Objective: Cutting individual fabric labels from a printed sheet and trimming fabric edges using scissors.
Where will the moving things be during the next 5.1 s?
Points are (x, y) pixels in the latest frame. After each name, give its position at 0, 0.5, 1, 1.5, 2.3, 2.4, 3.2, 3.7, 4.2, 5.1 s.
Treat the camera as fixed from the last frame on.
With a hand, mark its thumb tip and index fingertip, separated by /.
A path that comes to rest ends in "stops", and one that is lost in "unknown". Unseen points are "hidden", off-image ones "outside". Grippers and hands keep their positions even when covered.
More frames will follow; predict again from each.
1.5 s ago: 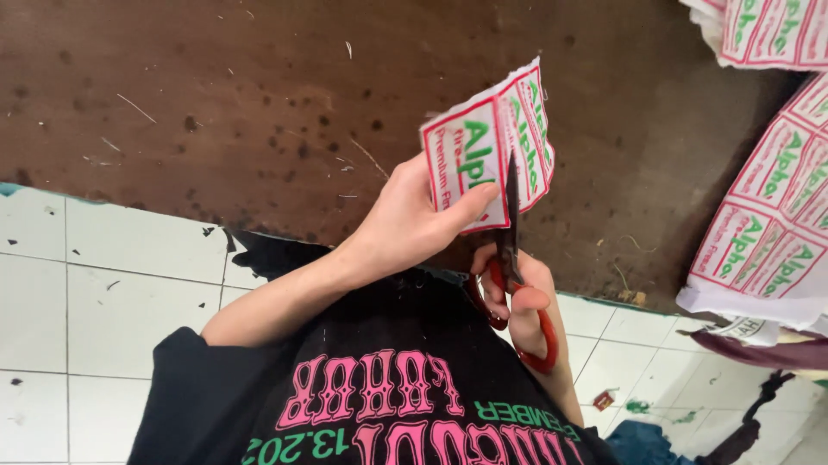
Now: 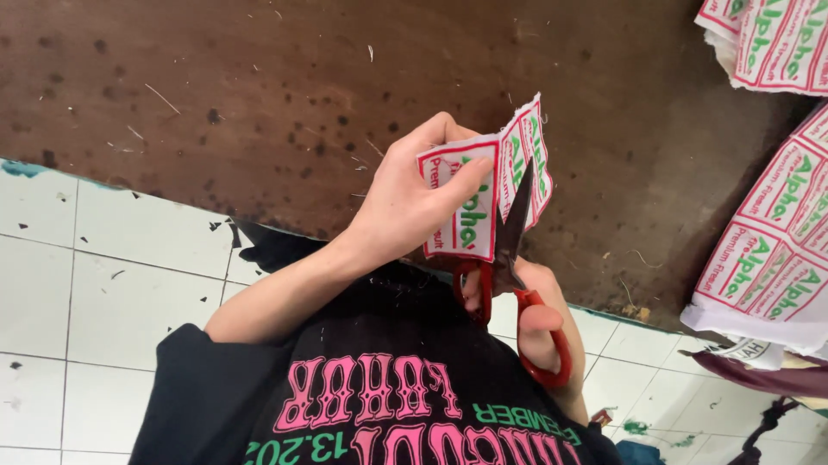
red-handled scissors: (506, 262) (507, 254) (500, 255) (498, 251) (498, 243) (497, 241) (520, 217) (508, 216) (484, 227) (550, 213)
single Alpha fabric label: (459, 198) (464, 202) (458, 205) (457, 207) (455, 217) (453, 217) (430, 251) (447, 235) (471, 245) (431, 261)
two-label Alpha fabric strip: (527, 161) (537, 167) (535, 167) (530, 169) (556, 166) (552, 166) (503, 182) stops
left hand: (487, 160)/(476, 167) (488, 161)/(463, 173) (484, 168)/(462, 178) (483, 173)/(465, 178) (484, 185)/(445, 193) (482, 187)/(445, 193) (474, 229)/(435, 233) (460, 212)/(466, 234) (484, 220)/(504, 233) (469, 233)/(451, 222)
right hand: (559, 321)/(468, 297) (537, 300)/(490, 294) (529, 302)/(479, 286) (519, 293)/(489, 290) (532, 289)/(478, 276) (536, 284)/(483, 278) (486, 229)/(481, 224) (502, 249)/(481, 188) (491, 296)/(468, 247) (489, 228)/(508, 201)

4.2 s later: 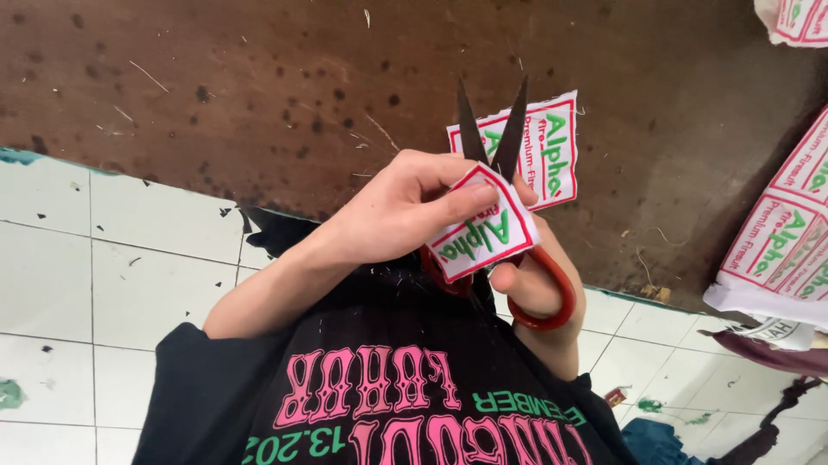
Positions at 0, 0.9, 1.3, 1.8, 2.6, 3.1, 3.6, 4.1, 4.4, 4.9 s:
red-handled scissors: (495, 204) (569, 186) (624, 181) (586, 225) (498, 225) (537, 208) (543, 202) (540, 201) (541, 202) (539, 195)
single Alpha fabric label: (481, 223) (439, 241) (483, 215) (406, 142) (389, 139) (392, 128) (397, 137) (392, 144) (393, 145) (386, 145)
left hand: (496, 195)/(517, 209) (479, 211)/(459, 199) (421, 343)/(500, 178) (474, 151)/(476, 167) (486, 169)/(473, 171) (467, 148)/(471, 154) (477, 151)/(476, 191) (482, 153)/(473, 190) (481, 152)/(480, 174) (468, 164)/(512, 138)
right hand: (504, 277)/(479, 226) (500, 204)/(521, 174) (555, 178)/(580, 147) (600, 313)/(530, 206) (534, 357)/(438, 194) (472, 294)/(560, 172) (477, 276)/(560, 173) (480, 294)/(553, 170) (477, 287)/(558, 167) (481, 253)/(576, 144)

